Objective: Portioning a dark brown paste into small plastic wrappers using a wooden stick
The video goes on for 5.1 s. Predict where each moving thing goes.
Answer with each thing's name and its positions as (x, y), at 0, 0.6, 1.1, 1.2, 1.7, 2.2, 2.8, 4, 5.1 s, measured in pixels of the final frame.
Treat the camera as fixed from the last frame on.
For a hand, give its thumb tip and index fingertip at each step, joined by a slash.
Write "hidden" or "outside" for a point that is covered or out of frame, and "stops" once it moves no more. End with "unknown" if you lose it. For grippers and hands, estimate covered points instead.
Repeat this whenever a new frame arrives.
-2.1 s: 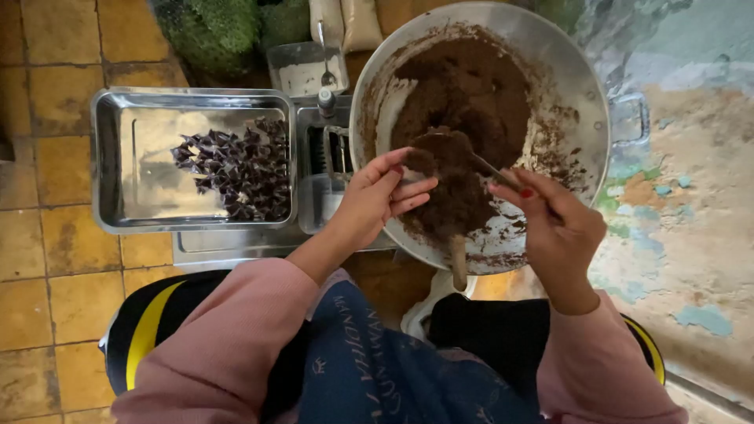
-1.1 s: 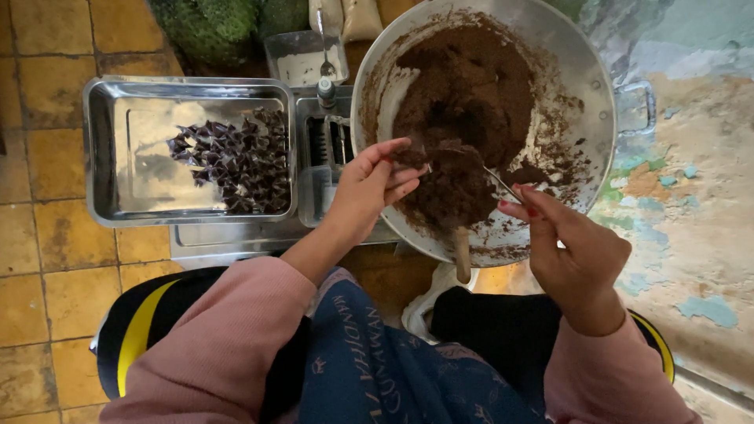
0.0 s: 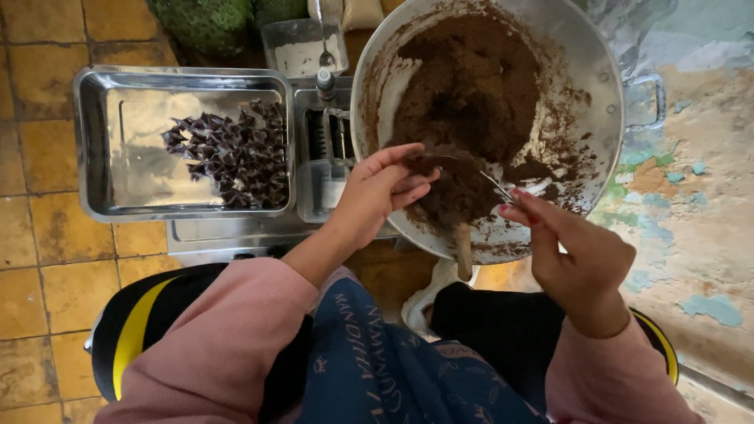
metal spoon: (492, 181) (508, 181) (503, 183) (509, 177) (499, 184) (516, 183) (430, 220) (461, 227) (471, 193)
small clear plastic wrapper: (419, 165) (428, 167) (432, 171) (434, 172) (431, 169) (430, 165) (428, 161) (414, 159) (416, 165)
left hand: (403, 165)/(420, 148) (415, 181)/(423, 150) (418, 184)/(432, 155) (420, 185)/(433, 157) (417, 183)/(428, 153) (417, 184)/(428, 153) (412, 178)/(421, 151) (401, 177)/(407, 146) (400, 180)/(411, 151)
right hand: (540, 212)/(527, 196) (563, 204)/(550, 193) (557, 206)/(542, 199) (562, 209)/(556, 198) (531, 218)/(533, 210) (553, 206)/(543, 200) (435, 243)/(426, 230) (471, 258)/(480, 251) (491, 232)/(478, 209)

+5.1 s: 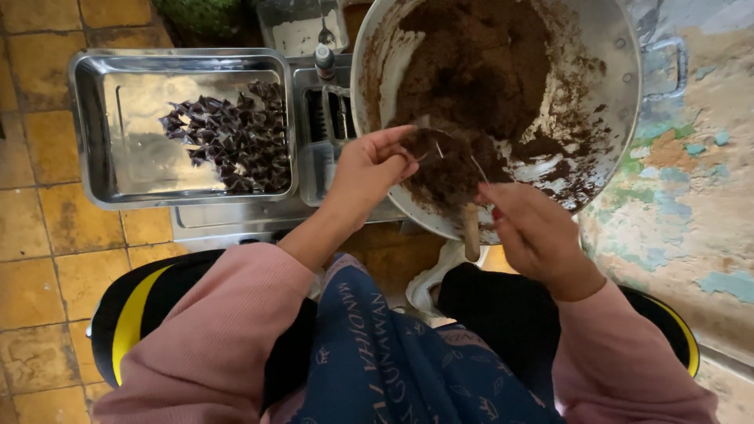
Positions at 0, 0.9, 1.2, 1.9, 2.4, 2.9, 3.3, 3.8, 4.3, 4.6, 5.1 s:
metal spoon: (478, 168) (459, 178) (460, 177) (520, 152) (508, 192) (510, 183) (466, 187) (416, 221) (421, 231) stops
small clear plastic wrapper: (421, 143) (415, 144) (417, 143) (425, 135) (426, 135) (430, 139) (427, 140) (427, 165) (444, 191) stops
left hand: (404, 158)/(416, 128) (404, 159)/(406, 124) (405, 159)/(408, 122) (410, 156)/(406, 108) (412, 156)/(420, 117) (420, 165)/(422, 125) (417, 163)/(424, 126) (413, 193)/(422, 152) (417, 213)/(442, 174) (420, 213)/(446, 178) (425, 198)/(444, 174)
right hand: (501, 209)/(486, 185) (467, 227)/(462, 201) (469, 228)/(463, 199) (535, 186)/(517, 168) (540, 226)/(520, 210) (566, 202)/(558, 186) (470, 204)/(474, 187) (417, 245)/(416, 238) (472, 220)/(485, 204) (467, 227)/(466, 220) (464, 214)/(465, 211)

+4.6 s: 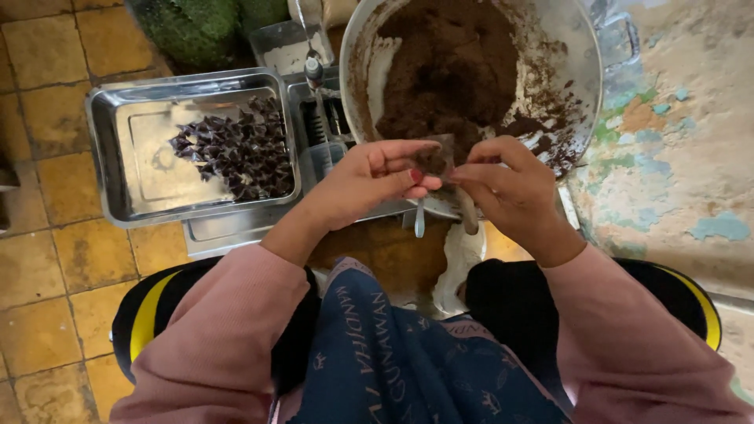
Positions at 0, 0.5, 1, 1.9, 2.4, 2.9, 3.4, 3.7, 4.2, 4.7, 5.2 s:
small clear plastic wrapper: (435, 158) (432, 158) (434, 157) (426, 170) (426, 172) (427, 169) (425, 156) (424, 156) (421, 158) (413, 152) (417, 132)
left hand: (415, 175)/(434, 145) (417, 159)/(432, 140) (415, 163)/(427, 144) (414, 171)/(427, 153) (411, 170)/(421, 162) (408, 170)/(422, 154) (407, 160)/(415, 143) (408, 160)/(415, 142) (406, 161)/(413, 142) (401, 167)/(401, 134) (411, 167)/(405, 136)
right hand: (458, 181)/(455, 171) (454, 171)/(454, 166) (450, 163)/(450, 157) (437, 167)/(434, 162) (440, 165)/(438, 164) (431, 171)/(435, 157) (433, 166)/(429, 144) (434, 168)/(434, 146) (430, 163)/(434, 152) (427, 170)/(429, 160) (424, 167)/(430, 156)

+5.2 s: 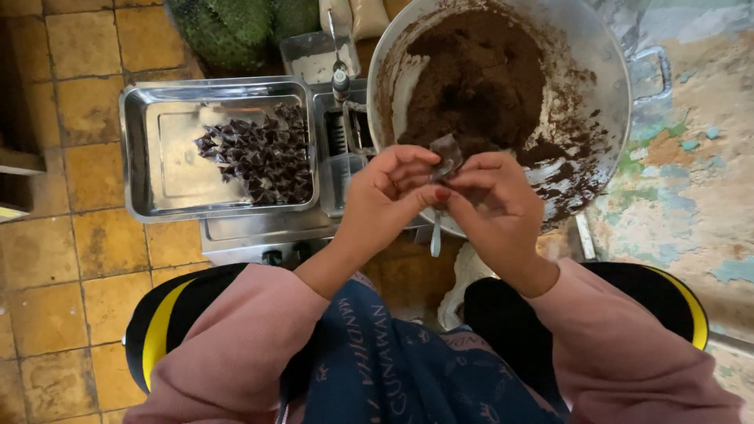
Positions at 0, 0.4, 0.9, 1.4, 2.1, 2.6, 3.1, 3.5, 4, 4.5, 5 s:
small clear plastic wrapper: (445, 157) (441, 170) (439, 174) (435, 169) (438, 164) (432, 157) (422, 160) (416, 162) (405, 160) (343, 173) (334, 200)
left hand: (436, 191)/(432, 159) (432, 185)/(434, 166) (428, 180)/(436, 165) (420, 172)/(421, 161) (416, 166)/(416, 161) (415, 163)/(414, 158) (410, 161)/(413, 156) (405, 165)/(406, 161) (387, 166)/(391, 151) (331, 184)/(335, 165) (326, 208)/(330, 192)
right hand: (449, 192)/(456, 182) (447, 188)/(453, 153) (447, 187)/(452, 159) (452, 176)/(458, 160) (462, 160)/(462, 154) (442, 176)/(448, 144) (435, 171)/(436, 151) (436, 177)/(434, 157) (420, 175)/(423, 147) (352, 195)/(345, 157) (348, 205)/(330, 196)

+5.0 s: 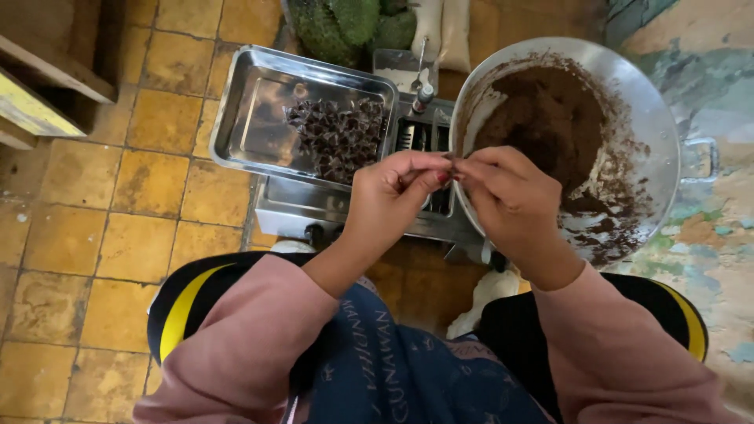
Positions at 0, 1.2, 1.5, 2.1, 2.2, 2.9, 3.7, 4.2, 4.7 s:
small clear plastic wrapper: (452, 167) (409, 133) (395, 118) (348, 86) (350, 93) (364, 95) hidden hidden hidden
left hand: (438, 174)/(444, 162) (398, 144)/(400, 123) (388, 129)/(383, 100) (310, 81)/(274, 27) (348, 145)/(342, 108) (431, 266)/(414, 227) (442, 301)/(437, 280) (440, 292)/(438, 270) (461, 296)/(460, 275)
right hand: (466, 173)/(460, 158) (417, 151)/(422, 125) (406, 129)/(404, 107) (360, 81)/(357, 74) (355, 89)/(354, 82) (366, 83)/(361, 80) (412, 185)/(410, 185) (408, 192)/(407, 187) (414, 190)/(409, 182)

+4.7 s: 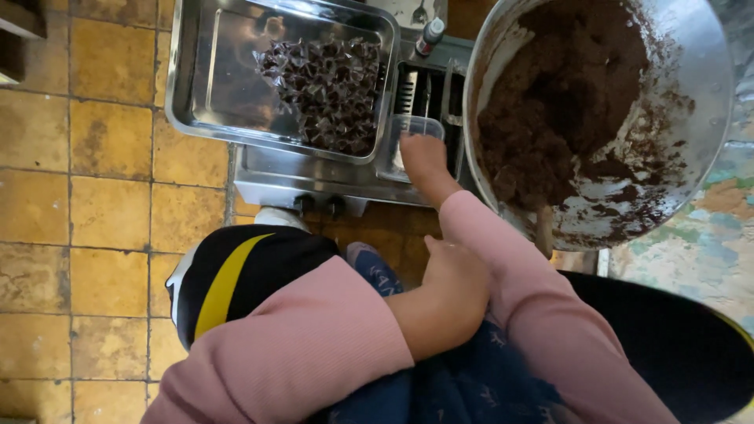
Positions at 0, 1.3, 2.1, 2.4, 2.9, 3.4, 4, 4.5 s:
metal spoon: (500, 217) (500, 217) (612, 130) (595, 126) (600, 130) (612, 144) (621, 131) (594, 145)
small clear plastic wrapper: hidden (540, 115) (519, 136) (521, 128) (541, 140) (527, 116) (521, 128) (525, 130)
left hand: (471, 298)/(471, 270) (516, 127)/(530, 106) (501, 136)/(497, 139) (500, 135)/(491, 135) (521, 137)/(518, 124) (522, 123)/(524, 107) (504, 132)/(511, 119) (501, 129)/(518, 114)
right hand: (417, 155)/(411, 145) (554, 200)/(550, 180) (634, 125)/(624, 127) (603, 117)/(600, 109) (608, 128)/(598, 128) (663, 147)/(651, 139) (680, 134)/(662, 127) (631, 182)/(627, 161)

